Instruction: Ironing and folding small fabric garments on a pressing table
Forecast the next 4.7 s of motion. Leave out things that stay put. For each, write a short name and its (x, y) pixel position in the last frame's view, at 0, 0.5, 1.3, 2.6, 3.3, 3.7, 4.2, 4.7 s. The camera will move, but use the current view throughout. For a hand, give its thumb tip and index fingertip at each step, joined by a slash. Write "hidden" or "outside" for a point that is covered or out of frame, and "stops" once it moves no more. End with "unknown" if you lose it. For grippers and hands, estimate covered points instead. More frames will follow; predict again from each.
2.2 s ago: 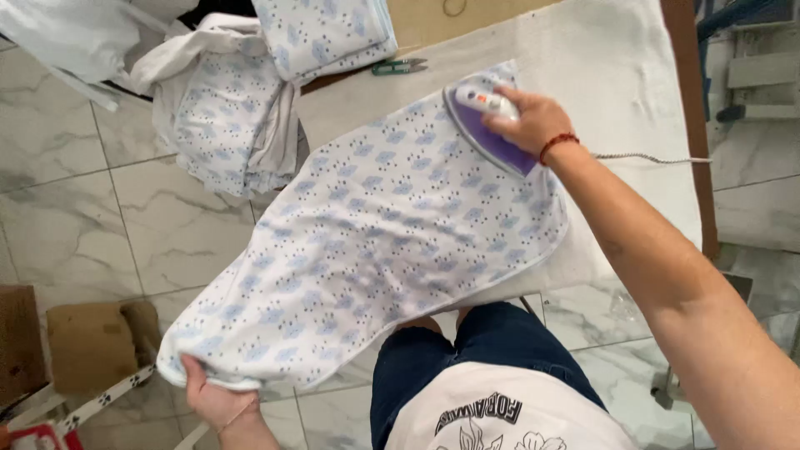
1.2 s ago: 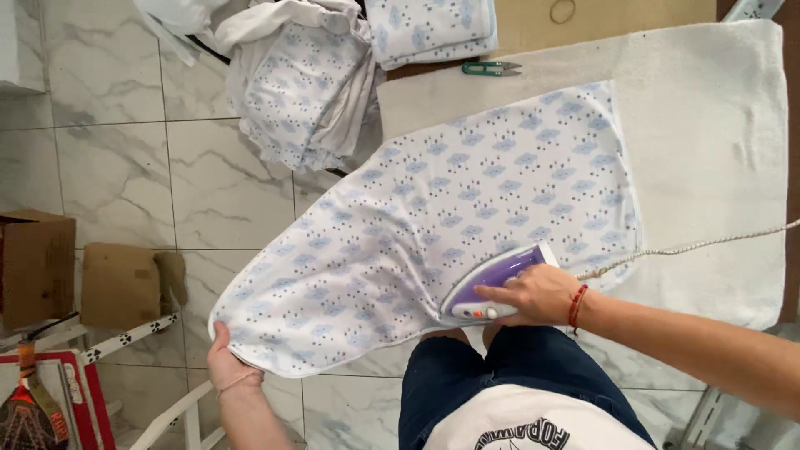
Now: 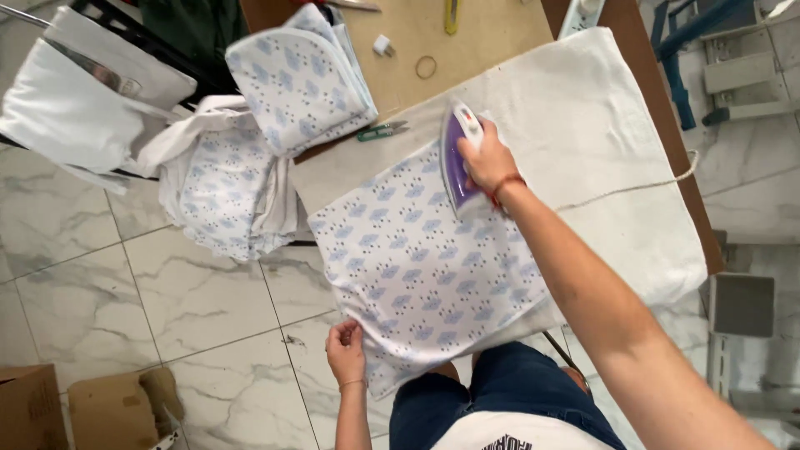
purple and white steam iron: (464, 156) (374, 254) (626, 229) (636, 234) hidden hidden (675, 235) (502, 292)
white cloth with blue cloud print: (419, 262) (429, 248) (430, 253) (416, 264) (443, 255) (484, 248) (481, 243) (460, 244)
left hand: (356, 328)/(353, 324) (347, 341)/(347, 339) (375, 298)/(375, 297) (274, 410)/(286, 382) outside/(217, 424) (331, 386)/(321, 382) (325, 374)/(334, 366) (306, 396)/(314, 384)
right hand: (462, 143)/(473, 124) (364, 268)/(357, 230) (630, 229)/(644, 199) (562, 224)/(558, 225) (727, 199)/(701, 174) (657, 239)/(683, 244) (669, 226)/(705, 211) (500, 296)/(527, 280)

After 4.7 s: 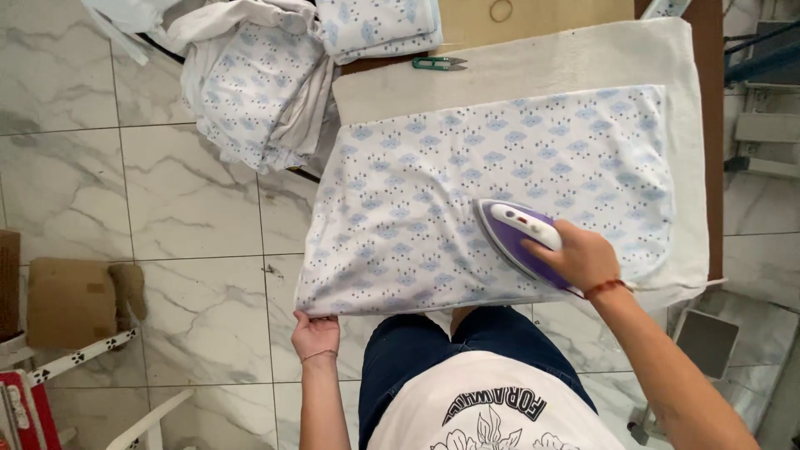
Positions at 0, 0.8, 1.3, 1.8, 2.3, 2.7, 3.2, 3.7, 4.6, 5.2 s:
purple and white steam iron: (525, 240) (468, 185) (444, 279) (559, 143) (579, 274) (674, 244) (675, 216) (675, 216) (675, 216) (551, 212)
white cloth with blue cloud print: (481, 200) (489, 217) (494, 196) (490, 203) (494, 199) (497, 196) (501, 191) (513, 187) (526, 180) (484, 196)
left hand: (293, 306)/(303, 296) (298, 313)/(303, 303) (294, 296)/(311, 284) (305, 279)/(314, 263) unknown
right hand: (523, 244)/(550, 238) (464, 197)/(484, 185) (438, 304)/(454, 287) (551, 139)/(569, 147) (576, 273)/(596, 281) (677, 232)/(689, 247) (656, 227)/(678, 222) (552, 244)/(554, 259) (691, 236)/(716, 232) (555, 233)/(568, 190)

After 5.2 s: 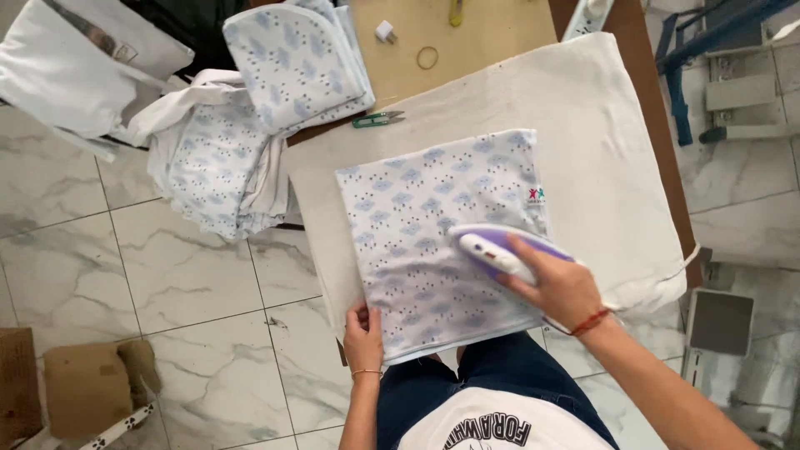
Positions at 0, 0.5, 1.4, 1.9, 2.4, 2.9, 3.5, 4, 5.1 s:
purple and white steam iron: (506, 254) (483, 183) (444, 313) (406, 254) (360, 191) (389, 254) (422, 266) (404, 228) (503, 167)
left hand: (377, 312)/(369, 310) (376, 344)/(373, 346) (376, 357)/(379, 366) (376, 361)/(379, 368) (376, 358)/(379, 363) (377, 360)/(379, 367) (340, 331)/(341, 334) (339, 174)/(337, 174) (344, 182)/(330, 173)
right hand: (508, 281)/(511, 238) (480, 197)/(471, 168) (437, 336)/(417, 312) (398, 271)/(386, 244) (352, 202)/(351, 178) (371, 274)/(356, 257) (413, 291)/(394, 269) (394, 241)/(391, 212) (504, 158)/(527, 152)

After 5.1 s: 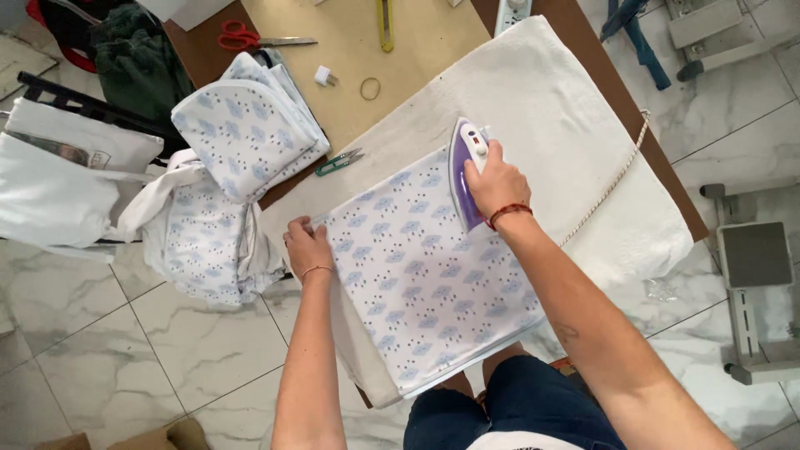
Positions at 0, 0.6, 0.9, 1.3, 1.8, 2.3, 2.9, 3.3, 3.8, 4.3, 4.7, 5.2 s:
purple and white steam iron: (469, 172) (573, 228) (595, 192) stops
white cloth with blue cloud print: (431, 269) (440, 260) (465, 269) (427, 319) (444, 308) (411, 263) (424, 280) (419, 291) (418, 292) (418, 308) (422, 298) (415, 282)
left hand: (321, 229)/(306, 224) (339, 235)/(323, 237) (379, 261)/(371, 251) (318, 340)/(290, 341) outside (340, 327)/(335, 326) (351, 347)/(346, 347) (352, 306)/(336, 311) (366, 317)/(354, 315) (426, 388)/(425, 372) (423, 384)/(418, 372) (344, 325)/(330, 323)
right hand: (464, 166)/(486, 152) (574, 221)/(594, 202) (569, 202)/(606, 148) (540, 177)/(534, 162) (598, 310)/(579, 318) (479, 212)/(491, 193) (511, 230)/(518, 229) (464, 237)/(466, 215) (438, 241)/(424, 215) (434, 258)/(434, 251) (498, 168)/(504, 160) (488, 246)/(498, 221)

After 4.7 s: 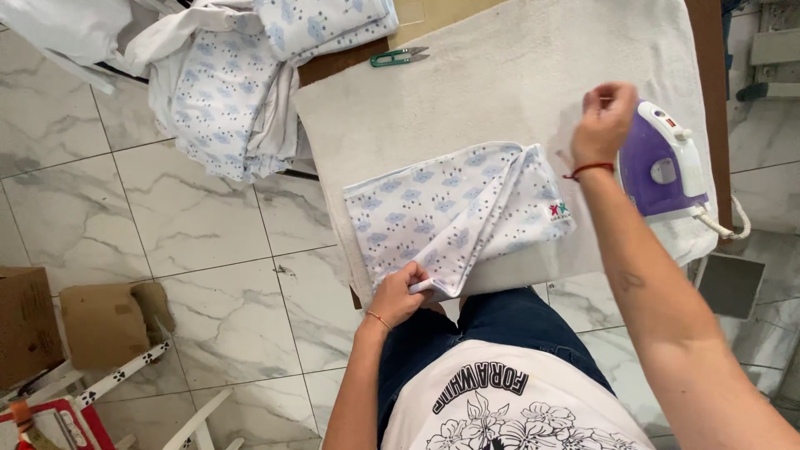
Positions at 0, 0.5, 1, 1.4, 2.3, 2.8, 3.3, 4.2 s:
white cloth with blue cloud print: (452, 215) (449, 197) (458, 205) (454, 212) (459, 211) (453, 225) (427, 233) (495, 231)
left hand: (425, 296)/(424, 285) (362, 220)/(345, 216) (373, 264)/(371, 277) (370, 262)/(360, 266) (409, 266)/(375, 239) (423, 278)/(419, 282) (403, 256)/(375, 250) (497, 278)/(519, 259)
right hand: (579, 103)/(592, 94) (533, 185)/(549, 164) (561, 187)/(569, 189) (553, 189)/(564, 193) (507, 231)/(521, 193) (443, 207)/(443, 172) (444, 186)/(438, 158) (519, 240)/(512, 222)

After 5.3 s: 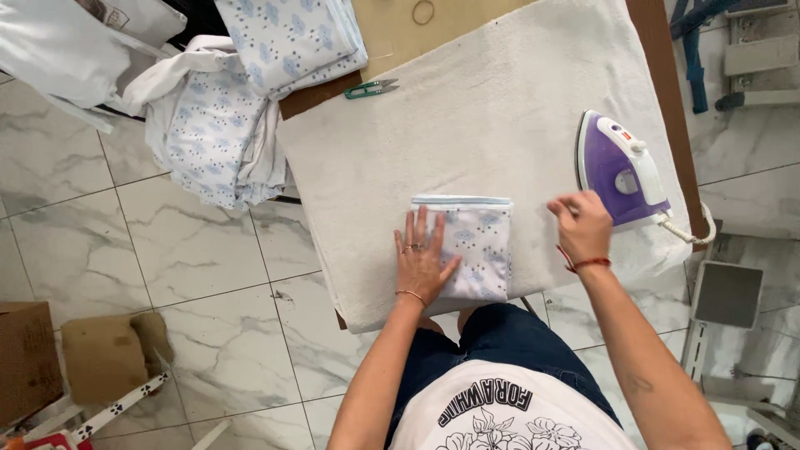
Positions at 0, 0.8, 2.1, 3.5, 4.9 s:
white cloth with blue cloud print: (462, 246) (479, 210) outside (287, 16) (287, 16)
white cloth with blue cloud print: (210, 131) (210, 131) (210, 131) (202, 370) (442, 201)
left hand: (457, 254)/(438, 213) (482, 270)/(480, 245) (255, 234)/(254, 231) (204, 411)/(225, 388) (365, 301)/(365, 292)
right hand: (547, 205)/(554, 206) (593, 198)/(532, 205) (301, 14)/outside (260, 365)/(292, 340) (616, 178)/(657, 152)

